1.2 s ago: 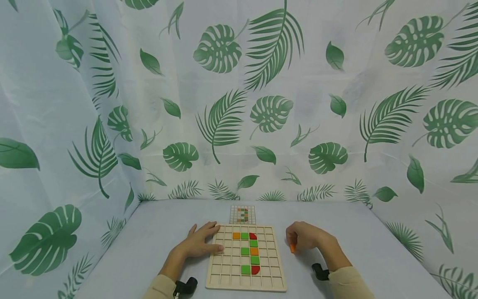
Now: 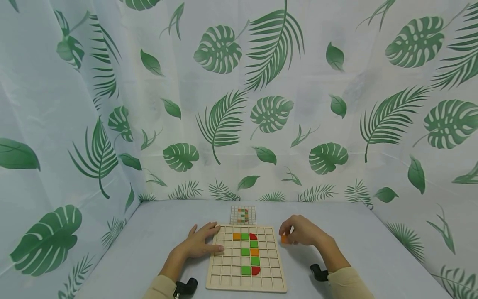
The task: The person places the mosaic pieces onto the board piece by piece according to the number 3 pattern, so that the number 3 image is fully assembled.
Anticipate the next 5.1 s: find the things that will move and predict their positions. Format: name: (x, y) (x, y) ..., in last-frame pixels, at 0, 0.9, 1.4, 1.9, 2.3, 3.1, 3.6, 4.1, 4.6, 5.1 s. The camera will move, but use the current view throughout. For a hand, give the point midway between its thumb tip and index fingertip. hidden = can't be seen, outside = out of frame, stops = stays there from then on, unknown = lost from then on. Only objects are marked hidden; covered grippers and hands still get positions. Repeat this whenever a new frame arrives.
orange square mosaic tile: (284, 239) (270, 234) (264, 234) (258, 234) (254, 236) (245, 245) (242, 249) (238, 255) (236, 262) (237, 267)
right hand: (292, 238) (277, 231) (270, 231) (264, 232) (260, 234) (252, 243) (248, 247) (245, 252) (244, 261) (245, 264)

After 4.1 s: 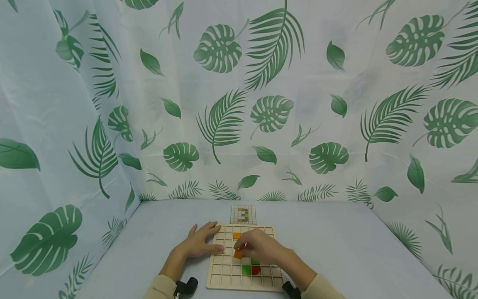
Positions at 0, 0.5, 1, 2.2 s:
orange square mosaic tile: (238, 254) (236, 262) (237, 266) (236, 271)
right hand: (245, 251) (244, 260) (245, 263) (243, 269)

